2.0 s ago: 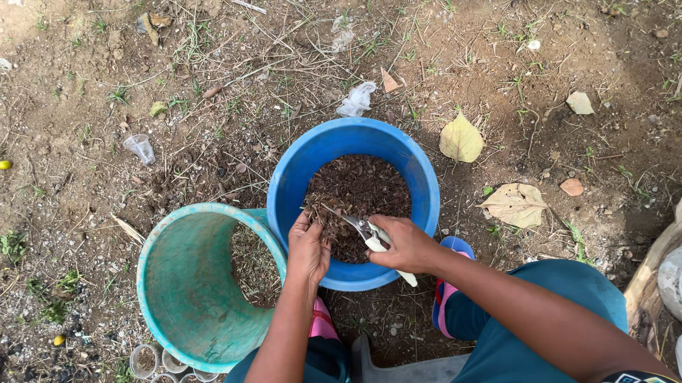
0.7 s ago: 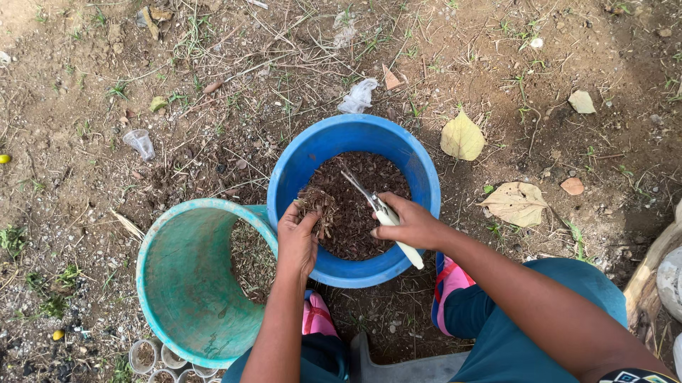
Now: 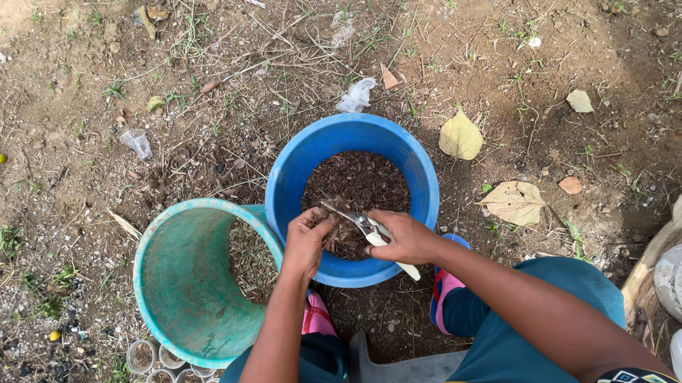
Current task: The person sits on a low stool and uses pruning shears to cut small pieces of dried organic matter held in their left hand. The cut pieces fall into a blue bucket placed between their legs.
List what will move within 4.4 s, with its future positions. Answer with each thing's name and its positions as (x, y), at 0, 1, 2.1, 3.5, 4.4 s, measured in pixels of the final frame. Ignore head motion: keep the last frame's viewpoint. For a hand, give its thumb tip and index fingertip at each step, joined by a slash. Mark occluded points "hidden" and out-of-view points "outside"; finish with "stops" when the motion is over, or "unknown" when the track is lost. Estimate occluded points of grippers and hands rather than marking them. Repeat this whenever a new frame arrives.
left hand: (332, 216)/(334, 212) (323, 212)/(321, 204) (329, 210)/(327, 199) (335, 208)/(334, 203) (326, 206)/(323, 201)

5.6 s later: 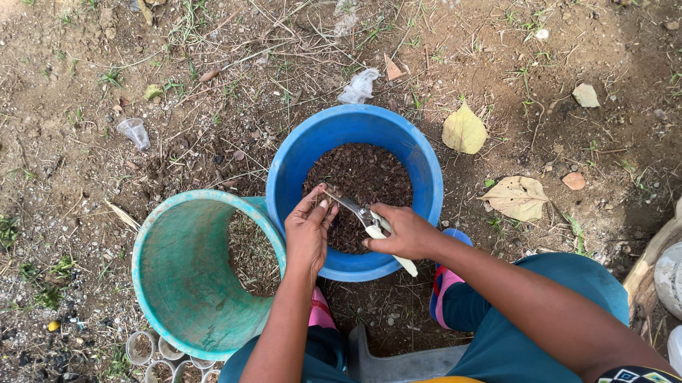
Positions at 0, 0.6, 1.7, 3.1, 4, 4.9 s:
white-handled pruning shears: (370, 221) (370, 221) (368, 224) (365, 224) (381, 201) (408, 146)
left hand: (323, 202)/(324, 187) (312, 207)/(322, 183) (321, 211)/(320, 182) (267, 203)/(323, 182) (277, 190)/(308, 169) (360, 249)/(328, 215)
right hand: (369, 246)/(370, 214) (369, 245)/(372, 205) (364, 245)/(369, 223) (367, 247)/(369, 207) (368, 217)/(365, 196) (404, 172)/(394, 134)

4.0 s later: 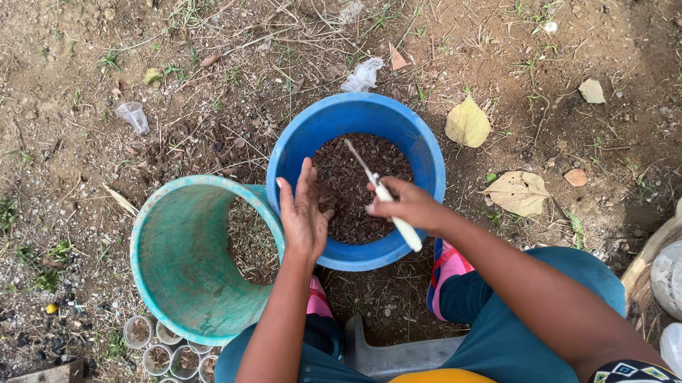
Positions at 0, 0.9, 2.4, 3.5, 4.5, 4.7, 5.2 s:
white-handled pruning shears: (383, 194) (410, 138) (409, 132) (415, 124) (426, 112) stops
thin green string: hidden hidden hidden (323, 181) (109, 166) hidden hidden
left hand: (277, 181)/(309, 160) (360, 242)/(328, 207) (337, 234)/(337, 234) (275, 171)/(270, 171) (353, 228)/(357, 222) (337, 201)/(347, 201) (314, 186)/(306, 161)
right hand: (369, 210)/(366, 188) (406, 164)/(397, 125) (403, 158)/(398, 114) (408, 156)/(404, 111) (419, 142)/(414, 101) stops

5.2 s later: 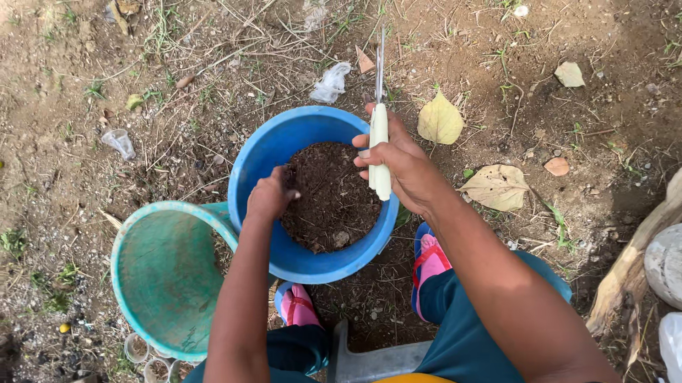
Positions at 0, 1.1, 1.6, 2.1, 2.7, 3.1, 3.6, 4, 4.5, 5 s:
white-handled pruning shears: (379, 122) (374, 126) (369, 124) (366, 130) (331, 195) (333, 228) (335, 219) (339, 227) (348, 216) (341, 227)
clump of dried roots and twigs: hidden hidden hidden (305, 169) (252, 214) (268, 207) (274, 207) (276, 213) (274, 207) (282, 214)
left hand: (295, 196)/(284, 172) (312, 185)/(301, 170) (326, 189)/(333, 177) (315, 177)/(308, 158) (261, 215)/(251, 201) (275, 210)/(272, 200) (282, 207)/(284, 196) (292, 211)/(293, 198) (282, 205)/(282, 195) (295, 210)/(293, 200)
right hand: (369, 156)/(369, 109) (365, 158)/(365, 111) (360, 159)/(360, 109) (356, 164)/(359, 113) (337, 223)/(328, 176) (342, 253)/(326, 212) (343, 244)/(338, 218) (341, 249)/(331, 204) (351, 239)/(345, 197) (345, 250)/(340, 215)

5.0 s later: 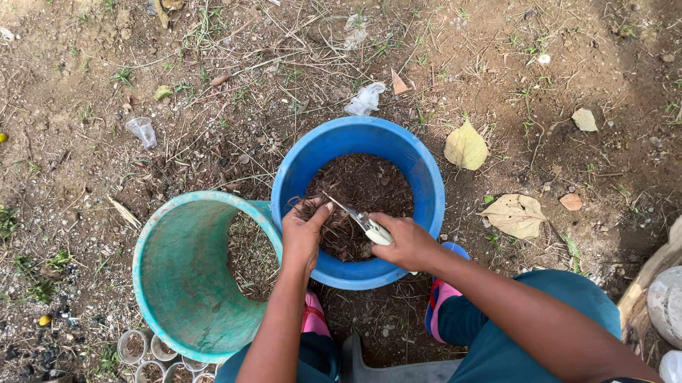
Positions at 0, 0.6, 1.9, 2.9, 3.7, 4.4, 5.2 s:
white-handled pruning shears: (371, 228) (372, 225) (384, 212) (374, 224) (375, 225) (401, 180) (415, 163)
left hand: (328, 206)/(326, 198) (330, 204)/(326, 194) (315, 195)/(314, 188) (324, 198)/(323, 191) (329, 201)/(324, 191) (344, 225)/(319, 180) (317, 184)/(317, 190)
right hand: (375, 249)/(369, 216) (375, 248)/(373, 204) (382, 234)/(383, 194) (372, 247)/(369, 204) (371, 249)/(370, 210) (387, 199)/(386, 173) (397, 181)/(399, 151)

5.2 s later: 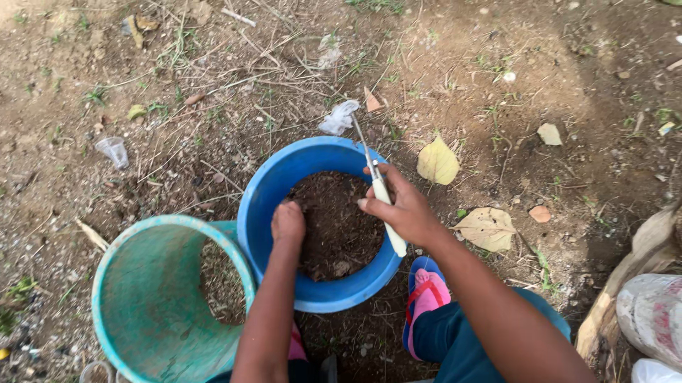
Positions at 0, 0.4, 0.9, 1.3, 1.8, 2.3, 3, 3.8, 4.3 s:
white-handled pruning shears: (379, 186) (374, 185) (371, 187) (370, 188) (358, 198) (352, 250) (346, 247) (347, 241) (347, 231)
small dark piece of dried plant matter: hidden hidden hidden hidden (297, 187) (283, 229) (300, 235) (291, 216) (294, 209)
left hand: (292, 203)/(293, 209) (323, 183)/(323, 189) (346, 202)/(339, 180) (353, 204)/(354, 190) (300, 207)/(293, 188) (287, 223)/(277, 221) (308, 229)/(301, 226) (299, 219)/(300, 211) (297, 217)/(295, 212)
right hand: (361, 205)/(364, 174) (356, 204)/(364, 170) (355, 208)/(361, 172) (352, 206)/(358, 169) (346, 220)/(355, 180) (347, 276)/(347, 237) (340, 267)/(337, 233) (342, 262)/(340, 225) (342, 256)/(348, 212)

